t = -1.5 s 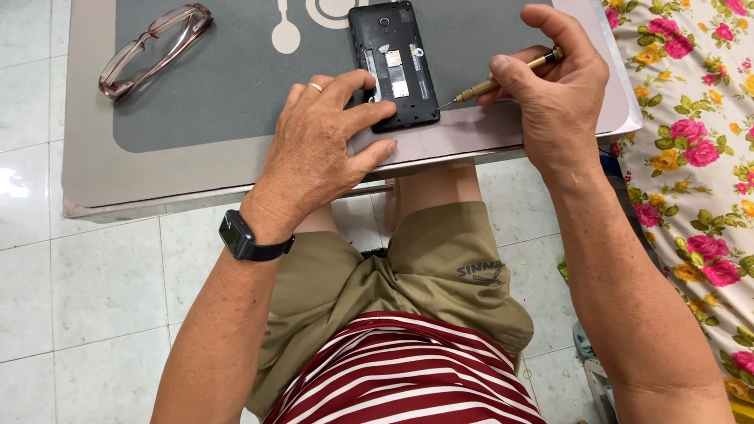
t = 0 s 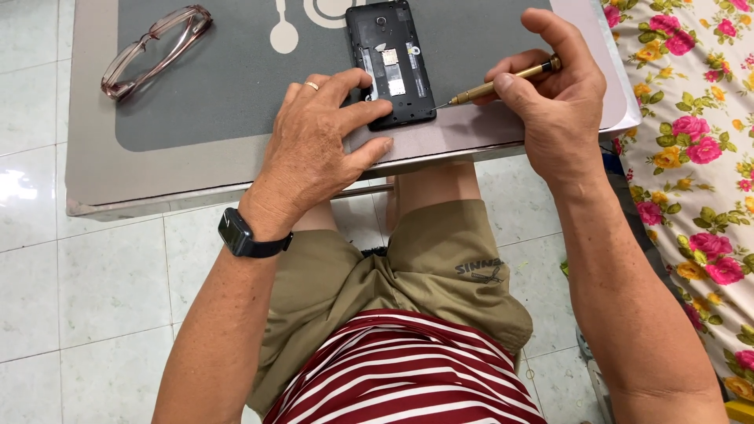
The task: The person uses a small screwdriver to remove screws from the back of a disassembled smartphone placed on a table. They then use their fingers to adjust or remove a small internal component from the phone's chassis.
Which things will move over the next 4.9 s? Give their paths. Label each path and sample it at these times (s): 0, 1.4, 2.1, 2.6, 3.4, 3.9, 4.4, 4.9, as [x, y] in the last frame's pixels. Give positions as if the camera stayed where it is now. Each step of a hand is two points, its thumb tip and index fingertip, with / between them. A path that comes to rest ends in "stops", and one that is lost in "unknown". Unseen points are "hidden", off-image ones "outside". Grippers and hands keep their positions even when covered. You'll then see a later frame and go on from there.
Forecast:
small brass precision screwdriver: [497, 84] [498, 83] [470, 66] [463, 63] [457, 62] [457, 58] [453, 59] [457, 54]
left hand: [386, 142]/[385, 113] [383, 141]/[385, 113] [387, 140]/[386, 112] [387, 140]/[384, 103] [389, 143]/[385, 107] [389, 143]/[385, 107] [394, 157]/[387, 104] [397, 178]/[355, 86]
right hand: [501, 76]/[524, 18] [498, 71]/[517, 18] [465, 59]/[442, 17] [466, 61]/[434, 22] [441, 46]/[428, 35] [434, 57]/[417, 14] [461, 66]/[404, 29] [445, 49]/[421, 23]

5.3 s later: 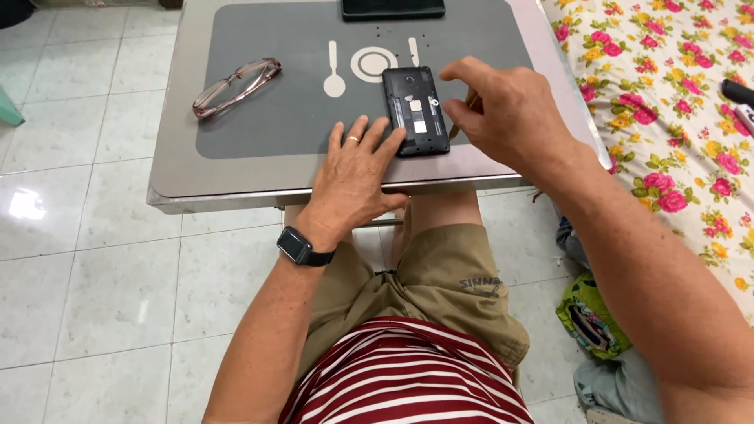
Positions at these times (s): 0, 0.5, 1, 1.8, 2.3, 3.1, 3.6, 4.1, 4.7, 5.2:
left hand: [404, 202]/[402, 131] [403, 199]/[406, 130] [401, 199]/[406, 133] [407, 204]/[409, 134] [410, 204]/[410, 134] [410, 204]/[409, 135] [409, 203]/[407, 134] [410, 203]/[409, 135] [411, 210]/[408, 134] [418, 214]/[408, 133]

